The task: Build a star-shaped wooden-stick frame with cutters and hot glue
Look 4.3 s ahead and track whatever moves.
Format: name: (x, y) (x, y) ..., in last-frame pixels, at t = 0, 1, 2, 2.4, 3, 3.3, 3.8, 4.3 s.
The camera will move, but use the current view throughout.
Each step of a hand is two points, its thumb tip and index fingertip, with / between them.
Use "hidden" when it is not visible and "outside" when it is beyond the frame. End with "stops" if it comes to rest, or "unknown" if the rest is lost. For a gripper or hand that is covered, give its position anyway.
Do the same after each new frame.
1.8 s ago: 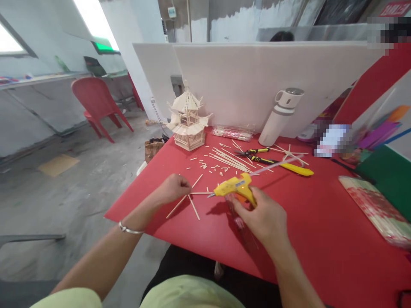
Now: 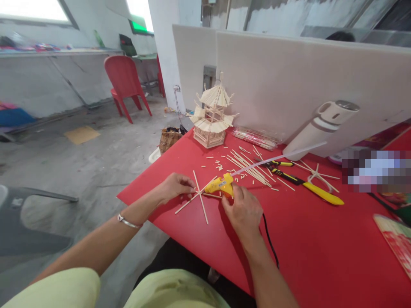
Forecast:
left hand: (198, 193)/(194, 191) (199, 192)/(197, 191) (198, 193)/(197, 192) (199, 192)/(197, 192) (199, 193)/(197, 192) (199, 193)/(197, 192) (193, 176)/(194, 177) (247, 177)/(239, 178)

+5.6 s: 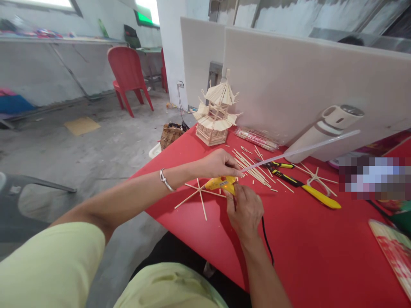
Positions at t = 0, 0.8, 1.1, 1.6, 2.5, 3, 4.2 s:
left hand: (242, 177)/(239, 179) (238, 177)/(237, 178) (238, 177)/(236, 177) (237, 178)/(236, 178) (235, 178)/(236, 177) (236, 178)/(235, 177) (184, 164)/(181, 167)

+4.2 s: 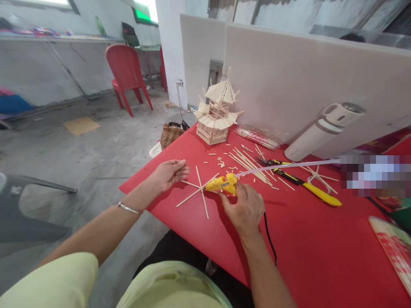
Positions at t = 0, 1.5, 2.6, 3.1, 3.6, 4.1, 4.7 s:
left hand: (186, 163)/(183, 166) (196, 183)/(194, 183) (199, 185)/(199, 186) (202, 186)/(202, 187) (202, 187)/(201, 187) (201, 187)/(202, 189) (200, 184)/(202, 184)
right hand: (223, 190)/(235, 184) (230, 192)/(232, 185) stops

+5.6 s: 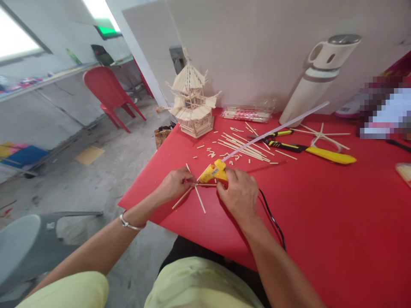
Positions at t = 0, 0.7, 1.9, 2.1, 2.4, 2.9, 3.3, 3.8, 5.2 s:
yellow hot glue gun: (216, 172) (216, 171) (216, 172) (216, 171) (216, 171) (213, 174) (239, 174) (272, 180) (252, 182)
left hand: (194, 184)/(196, 184) (194, 184)/(197, 184) (194, 186)/(197, 185) (195, 186)/(196, 185) (182, 174)/(184, 175) (186, 163)/(188, 165) (196, 158)/(198, 160) (193, 156)/(194, 159) unknown
right hand: (223, 180)/(225, 170) (223, 179)/(225, 170) (223, 179)/(225, 170) (223, 179)/(226, 170) (223, 178)/(227, 170) (230, 185)/(240, 178) (256, 184)/(264, 181) (289, 191)/(300, 191) (199, 158)/(200, 162)

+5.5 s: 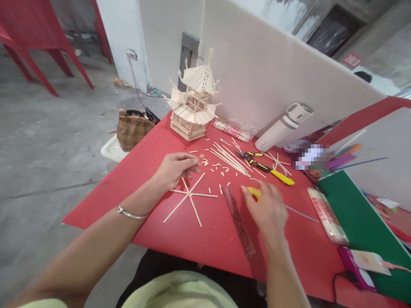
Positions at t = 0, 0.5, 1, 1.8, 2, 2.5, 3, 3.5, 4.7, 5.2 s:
yellow hot glue gun: (256, 193) (260, 197) (255, 175) (210, 181) (211, 181) (209, 180) (206, 178) (206, 180) (218, 188) (262, 200)
short wooden stick piece: (198, 160) (193, 166) (189, 166) hidden hidden hidden hidden hidden hidden hidden
left hand: (201, 161)/(196, 161) (197, 168)/(193, 165) (189, 169)/(189, 167) (185, 177)/(186, 180) (184, 178)/(186, 180) (183, 178)/(185, 180) (183, 177)/(185, 180) (183, 177)/(184, 179) (183, 176)/(186, 179) (198, 173)/(195, 173)
right hand: (242, 188)/(254, 182) (254, 201)/(264, 204) (248, 191)/(261, 187) (223, 188)/(223, 183) (223, 188)/(223, 183) (221, 186)/(221, 181) (218, 184)/(218, 178) (218, 186)/(217, 180) (220, 198)/(229, 189) (260, 205)/(268, 212)

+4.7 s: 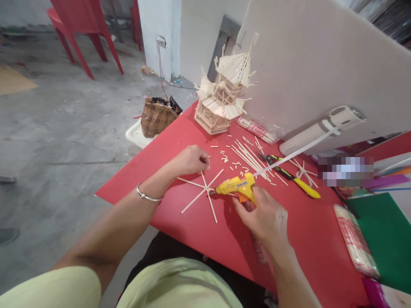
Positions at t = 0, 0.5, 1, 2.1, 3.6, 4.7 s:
yellow hot glue gun: (240, 187) (282, 207) stops
short wooden stick piece: hidden hidden (222, 168) (219, 167) (208, 187) (208, 188)
left hand: (205, 169)/(207, 172) (221, 168)/(218, 167) (225, 171)/(220, 167) (220, 170)/(218, 166) (209, 158)/(209, 158) (209, 159)/(210, 160)
right hand: (240, 197)/(250, 190) (279, 212)/(287, 221) (225, 170)/(223, 170) (221, 169)/(221, 168) (208, 188)/(208, 190) (217, 190)/(210, 189)

